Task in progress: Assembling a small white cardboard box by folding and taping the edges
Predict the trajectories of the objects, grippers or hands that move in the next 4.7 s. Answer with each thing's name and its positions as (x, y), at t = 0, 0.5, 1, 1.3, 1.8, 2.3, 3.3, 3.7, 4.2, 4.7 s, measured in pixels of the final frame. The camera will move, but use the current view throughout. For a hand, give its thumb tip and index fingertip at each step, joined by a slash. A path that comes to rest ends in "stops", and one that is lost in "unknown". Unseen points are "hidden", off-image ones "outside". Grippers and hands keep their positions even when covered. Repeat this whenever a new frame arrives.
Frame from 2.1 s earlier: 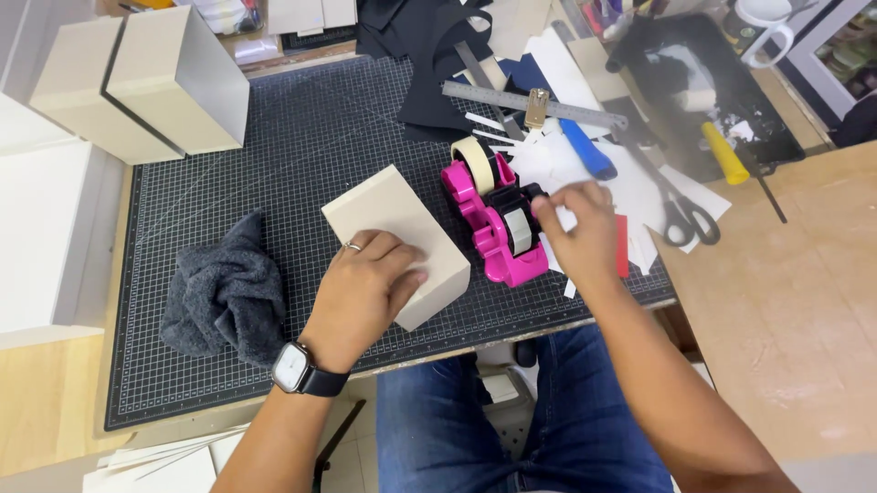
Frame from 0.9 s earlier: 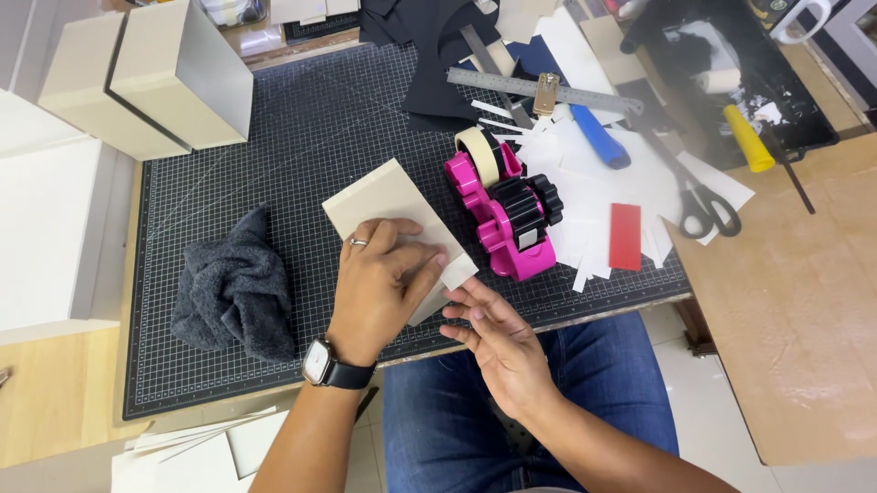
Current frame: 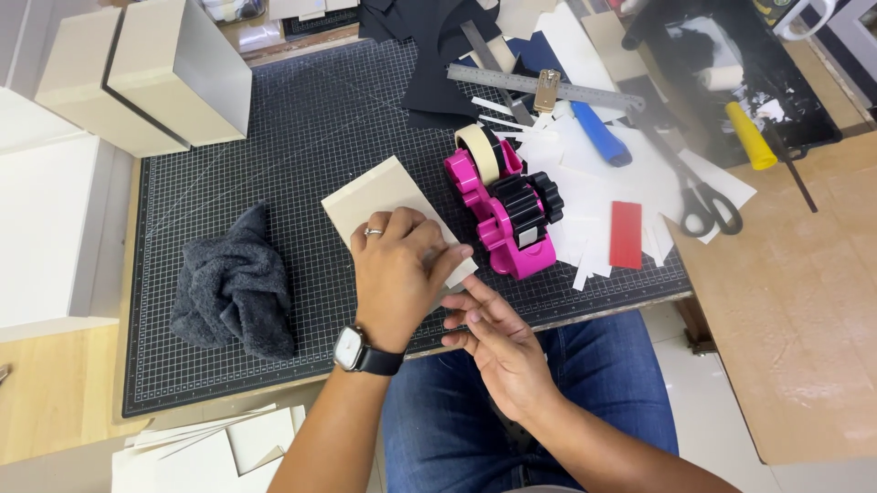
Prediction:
piece of masking tape: (528, 236) (528, 236) (528, 236) (528, 236) (528, 236) (528, 236) (427, 291) stops
left hand: (470, 249)/(438, 251) (464, 265)/(439, 258) (462, 268)/(442, 258) (461, 274)/(444, 261) (446, 289)/(442, 260) (457, 278)/(437, 259) (392, 273)/(418, 261) (398, 272)/(420, 261) (426, 277)/(422, 267) (441, 263)/(419, 261)
right hand: (472, 317)/(462, 276) (471, 323)/(463, 282) (463, 259)/(457, 263) (459, 261)/(456, 270) (453, 278)/(456, 272) (546, 230)/(551, 227) (458, 320)/(439, 297) stops

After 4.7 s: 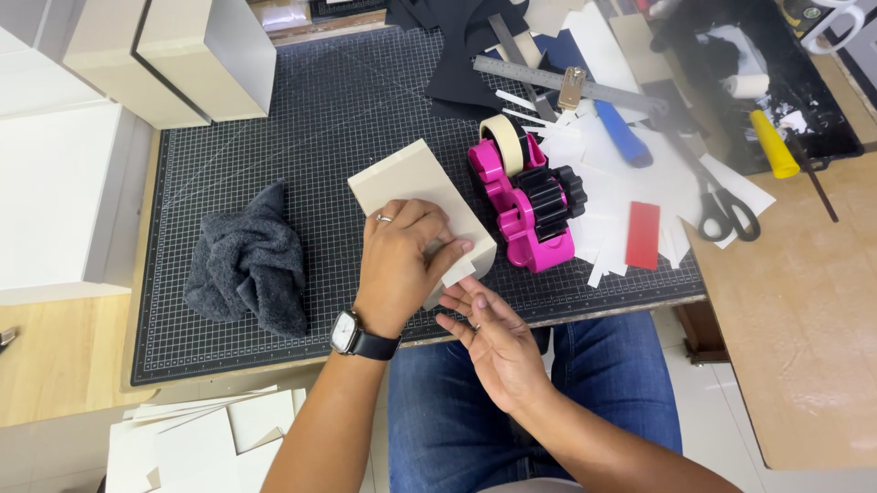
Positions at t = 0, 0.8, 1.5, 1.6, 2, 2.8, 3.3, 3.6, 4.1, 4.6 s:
white cardboard box: (422, 220) (421, 217) (415, 219) (415, 220) (417, 224) (416, 225) (388, 250) (361, 253) (398, 242) (403, 245)
red plastic squeegee: (643, 234) (643, 234) (640, 227) (644, 220) (517, 246) (532, 223) (555, 249) (555, 249) (451, 297) (444, 302)
left hand: (470, 245)/(447, 242) (469, 266)/(453, 246) (476, 261)/(448, 243) (477, 263)/(448, 245) (448, 294)/(413, 220) (448, 299)/(422, 226) (405, 298)/(438, 262) (392, 302)/(390, 277) (441, 304)/(444, 295) (448, 308)/(451, 313)
right hand: (480, 302)/(463, 280) (473, 316)/(471, 276) (620, 240)/(658, 222) (630, 236)/(659, 213) (539, 233)/(555, 193) (534, 243)/(534, 196) (545, 264)/(557, 214) (545, 256)/(556, 205) (449, 313)/(440, 259) (445, 320)/(433, 269)

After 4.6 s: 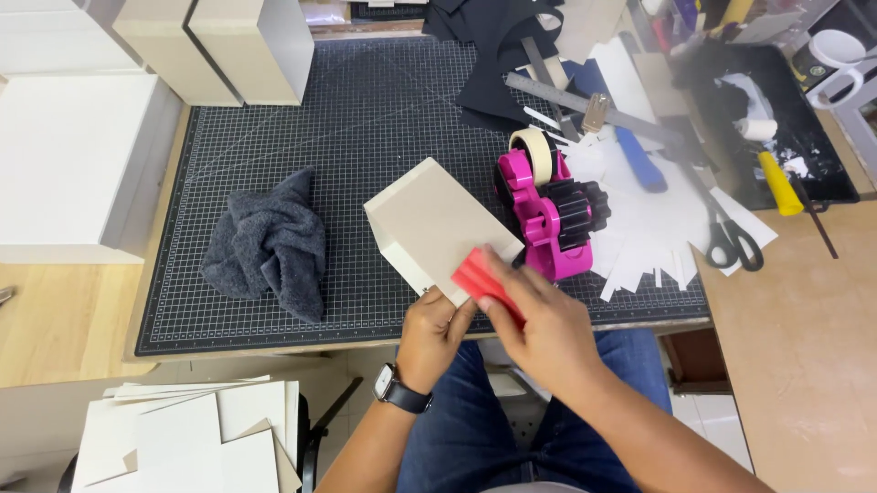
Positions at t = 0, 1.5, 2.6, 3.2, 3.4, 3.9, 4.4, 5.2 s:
red plastic squeegee: (488, 285) (533, 236) (478, 293) (477, 283) (477, 272) (442, 287) (445, 279) (502, 263)
left hand: (476, 298)/(478, 304) (487, 293)/(483, 300) (473, 305)/(477, 303) (465, 298)/(470, 299) (459, 298)/(460, 295) (446, 301)/(449, 296) (446, 298)/(447, 292) (455, 290)/(457, 273)
right hand: (483, 304)/(479, 253) (531, 256)/(530, 210) (478, 308)/(467, 267) (484, 304)/(475, 251) (484, 280)/(465, 250) (459, 279)/(437, 276) (463, 278)/(437, 264) (499, 279)/(515, 237)

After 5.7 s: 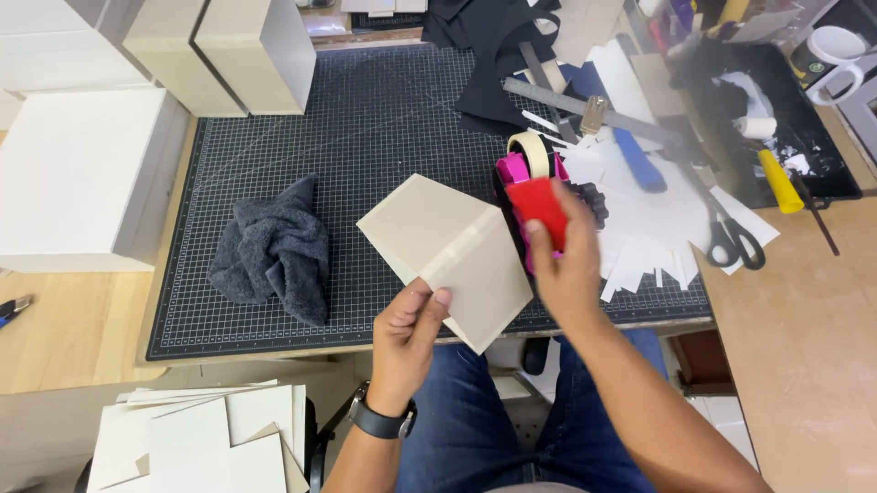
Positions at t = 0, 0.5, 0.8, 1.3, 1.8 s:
white cardboard box: (447, 257) (422, 225) (422, 235) (424, 233) (422, 223)
red plastic squeegee: (539, 212) (666, 238) (658, 243) stops
left hand: (443, 296)/(455, 277) (479, 276)/(474, 271) (435, 325)/(411, 313) (386, 267)/(357, 158) (386, 281)/(329, 181)
right hand: (537, 224)/(557, 185) (662, 252)/(697, 223) (596, 297)/(620, 276) (499, 333)/(500, 301) (498, 334)/(497, 306)

